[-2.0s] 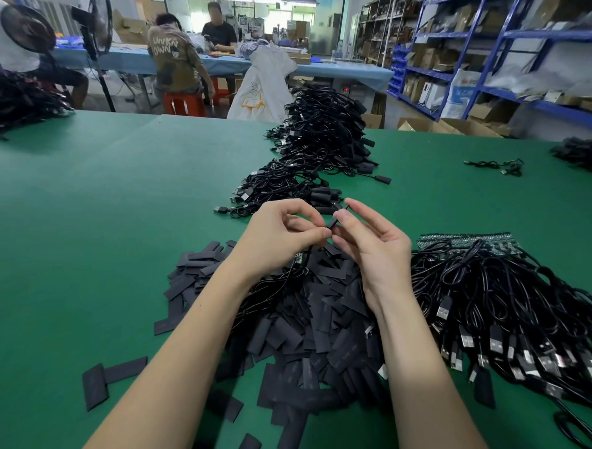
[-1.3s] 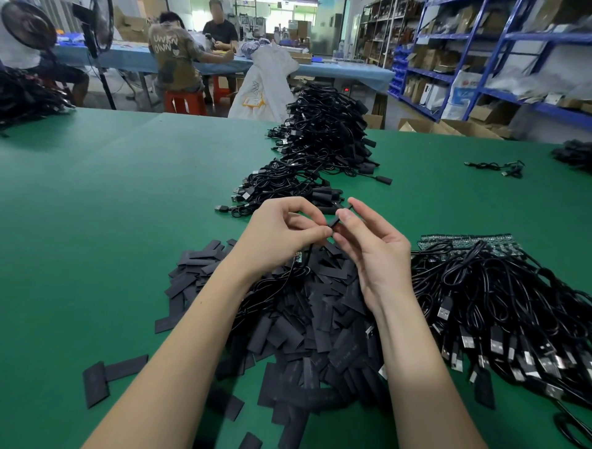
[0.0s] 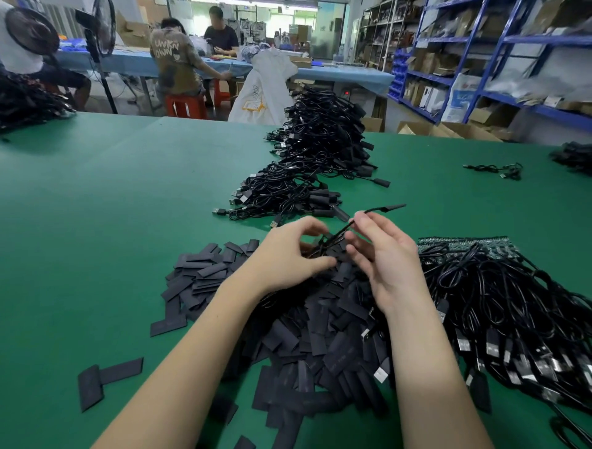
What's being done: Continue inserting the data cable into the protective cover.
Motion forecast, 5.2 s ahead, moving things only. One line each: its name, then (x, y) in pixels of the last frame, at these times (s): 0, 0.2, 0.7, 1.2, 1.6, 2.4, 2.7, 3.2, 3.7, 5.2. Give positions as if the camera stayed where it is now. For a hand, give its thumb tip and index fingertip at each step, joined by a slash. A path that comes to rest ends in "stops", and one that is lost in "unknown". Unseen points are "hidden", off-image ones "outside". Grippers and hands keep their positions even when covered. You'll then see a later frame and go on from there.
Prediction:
black USB data cable: (326, 244) (334, 237) (326, 239) (324, 237) (325, 239) (322, 253) (327, 248) (334, 234) (293, 177) hidden
flat black protective cover: (393, 207) (405, 217) (403, 221) (400, 218) (380, 207) (348, 190) (359, 181) (384, 205) hidden hidden
black USB data cable: hidden hidden hidden hidden hidden hidden hidden hidden (261, 280) (243, 282)
left hand: (336, 258)/(332, 236) (324, 264)/(312, 251) (305, 242)/(300, 246) (289, 228)/(289, 237) (295, 209)/(288, 225) (318, 235)/(313, 248) (305, 230)/(294, 249) (335, 242)/(341, 224) (289, 171)/(290, 150) (289, 235)/(289, 238)
right hand: (354, 216)/(356, 216) (365, 213)/(368, 217) (368, 218)/(367, 222) (365, 220)/(366, 223) (350, 224)/(347, 226) (330, 238)/(331, 231) (335, 231)/(338, 224) (355, 223)/(355, 217) (353, 226)/(345, 223) (322, 255)/(323, 251)

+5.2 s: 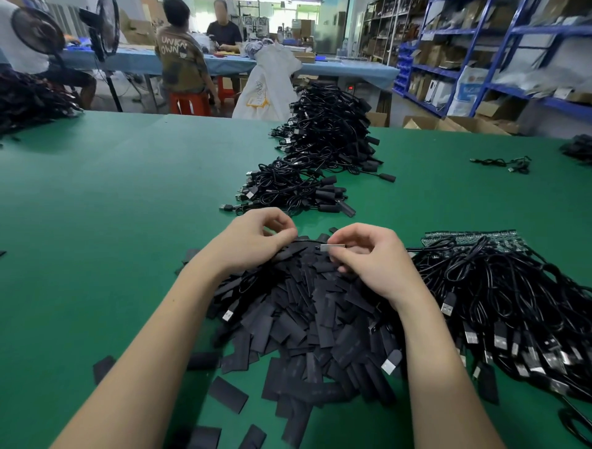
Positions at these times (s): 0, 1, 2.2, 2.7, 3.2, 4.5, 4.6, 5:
black USB data cable: (252, 276) (234, 284) (237, 297) (238, 297) (239, 298) (245, 295) stops
left hand: (296, 229)/(296, 233) (290, 228)/(290, 227) (309, 238)/(308, 237) (315, 236)/(312, 234) (313, 234)/(311, 229) (320, 228)/(322, 224) (321, 229)/(321, 225) (325, 229)/(325, 225)
right hand: (329, 250)/(330, 246) (297, 281)/(311, 275) (341, 217)/(347, 212) (341, 216)/(348, 211) (344, 215)/(350, 206) (351, 214)/(346, 207) (350, 216)/(346, 208) (341, 221)/(340, 211)

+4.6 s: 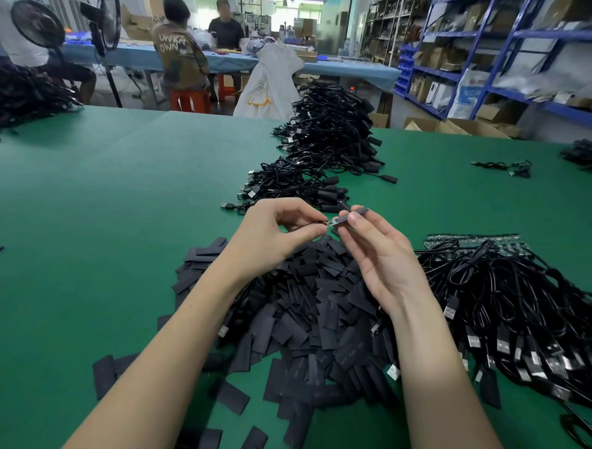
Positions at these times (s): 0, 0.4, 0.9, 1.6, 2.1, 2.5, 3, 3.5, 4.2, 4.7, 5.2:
black USB data cable: (248, 294) (251, 296) (255, 294) (254, 294) (255, 294) (256, 295) (258, 294) (260, 295) (277, 255) (304, 182) hidden
flat black protective cover: (351, 216) (348, 217) (351, 216) (349, 217) (347, 216) (344, 218) (342, 216) (337, 215) (336, 209) hidden hidden
left hand: (325, 230)/(325, 225) (329, 230)/(329, 226) (329, 230)/(326, 224) (325, 230)/(321, 224) (323, 231)/(322, 225) (325, 232)/(323, 227) (324, 231)/(323, 224) (329, 222)/(320, 223) (320, 210)/(324, 221) (314, 174)/(311, 163) (448, 227)/(443, 234)
right hand: (354, 217)/(350, 209) (345, 222)/(344, 212) (350, 219)/(349, 212) (342, 219)/(343, 213) (340, 219)/(343, 212) (341, 221)/(338, 212) (336, 215)/(345, 197) (332, 217)/(340, 205) (364, 219)/(368, 214) (368, 222)/(365, 215) (330, 238)/(344, 251)

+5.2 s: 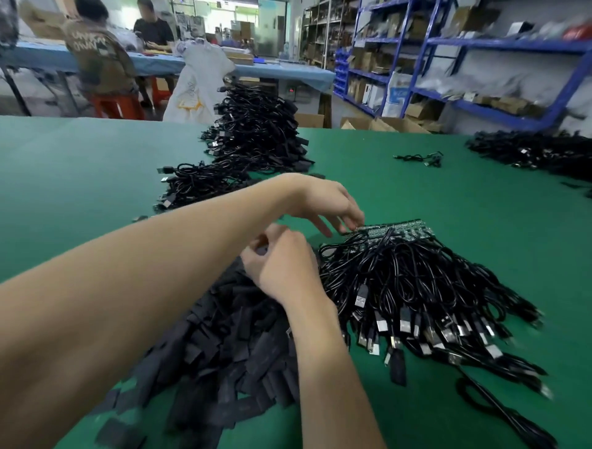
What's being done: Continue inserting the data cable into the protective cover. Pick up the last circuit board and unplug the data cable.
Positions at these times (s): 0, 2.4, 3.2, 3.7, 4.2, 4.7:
circuit board strip with attached USB cables: (393, 257) (371, 204) (347, 205) (321, 186) (309, 197) (315, 186)
left hand: (361, 219)/(359, 226) (355, 186)/(348, 189) (336, 184)/(335, 185) (306, 153)/(304, 166) (270, 167)/(282, 175) (274, 162)/(293, 190)
right hand: (244, 242)/(257, 255) (319, 222)/(313, 223) (358, 198)/(388, 183) (306, 185)/(359, 145) (275, 209)/(307, 198) (297, 187)/(317, 179)

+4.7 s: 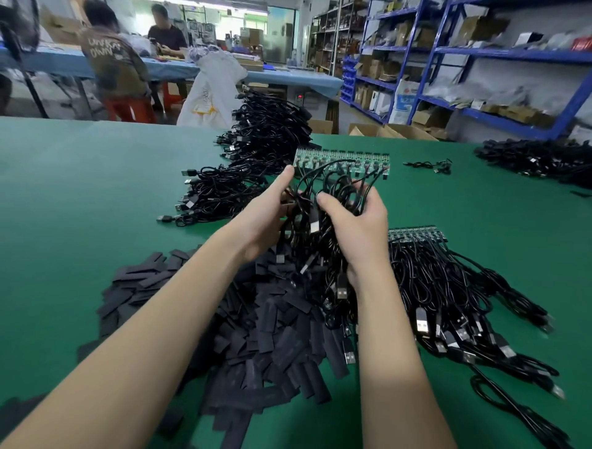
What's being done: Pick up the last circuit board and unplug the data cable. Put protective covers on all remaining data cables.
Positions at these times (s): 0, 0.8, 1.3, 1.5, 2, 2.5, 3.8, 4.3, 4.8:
circuit board strip with attached USB cables: (335, 190) (197, 257) (168, 259) (158, 270) (185, 275) (201, 275) (191, 311) stops
left hand: (296, 167)/(311, 194) (209, 221)/(200, 225) (185, 228)/(194, 221) (174, 222)/(189, 231) (184, 211)/(191, 231) (273, 178)/(252, 215) (252, 190)/(253, 213) (254, 236)/(252, 231) (255, 229)/(255, 227)
right hand: (318, 191)/(336, 183) (231, 194)/(227, 218) (237, 217)/(243, 222) (228, 233)/(232, 235) (258, 223)/(251, 228) (256, 228)/(257, 225) (271, 221)/(271, 223) (287, 274)/(275, 262) (277, 238)/(281, 231)

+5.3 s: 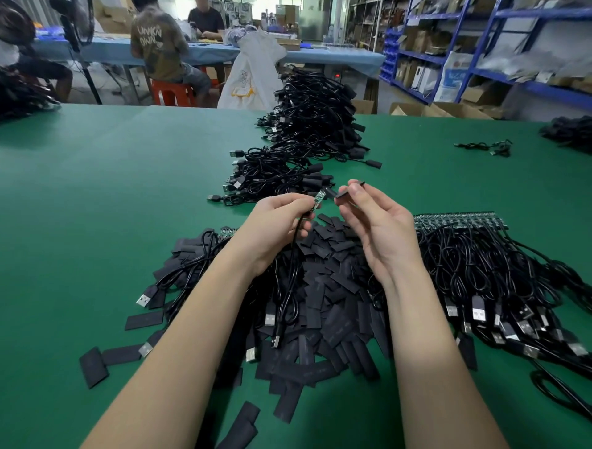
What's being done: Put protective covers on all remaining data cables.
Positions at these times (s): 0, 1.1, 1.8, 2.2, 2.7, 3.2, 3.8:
left hand: (314, 202)/(320, 207) (323, 212)/(331, 218) (324, 210)/(323, 212) (325, 221)/(321, 215) stops
right hand: (350, 188)/(347, 185) (350, 199)/(344, 194) (350, 200)/(341, 194) (351, 202)/(348, 195) (344, 203)/(341, 197) (338, 205)/(336, 198) (339, 197)/(347, 182)

